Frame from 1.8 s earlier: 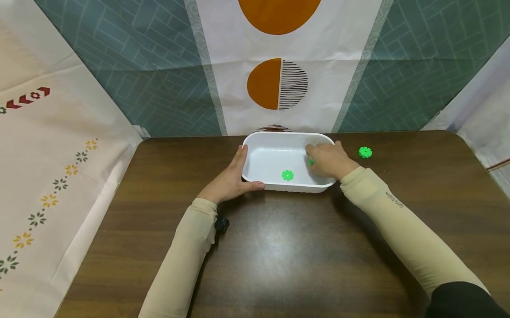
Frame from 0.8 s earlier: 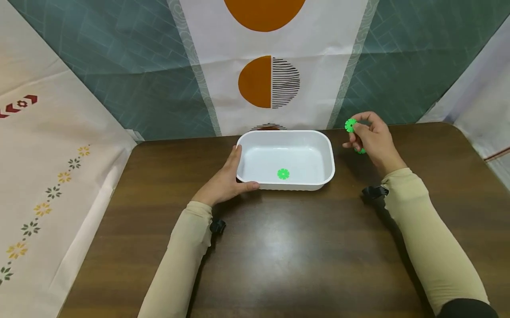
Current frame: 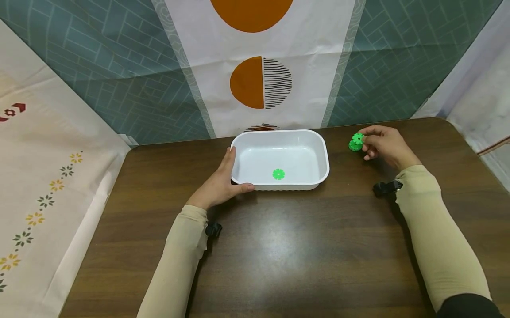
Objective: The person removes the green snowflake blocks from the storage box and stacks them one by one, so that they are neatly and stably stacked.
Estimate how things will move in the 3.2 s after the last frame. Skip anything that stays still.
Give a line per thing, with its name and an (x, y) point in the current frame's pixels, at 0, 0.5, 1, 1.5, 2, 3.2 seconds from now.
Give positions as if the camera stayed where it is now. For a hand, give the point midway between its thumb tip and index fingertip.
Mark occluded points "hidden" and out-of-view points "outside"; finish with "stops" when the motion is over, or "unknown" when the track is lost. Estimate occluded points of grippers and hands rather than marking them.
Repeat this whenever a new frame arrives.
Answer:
right hand: (359, 136) (357, 140) (357, 140) (357, 139) (357, 139) (275, 128)

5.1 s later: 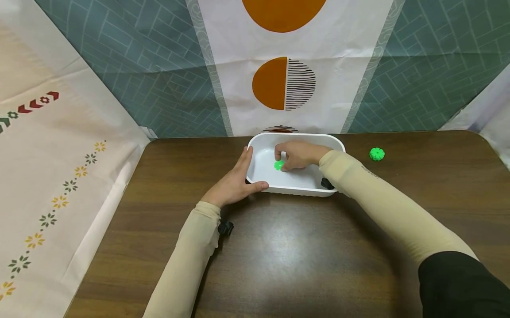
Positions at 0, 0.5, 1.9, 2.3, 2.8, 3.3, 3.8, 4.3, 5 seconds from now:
green snowflake block: (280, 165) (276, 151) (322, 124) (365, 125) (383, 145) (381, 151) stops
right hand: (279, 167) (275, 151) (320, 121) (362, 124) (381, 142) (381, 147) stops

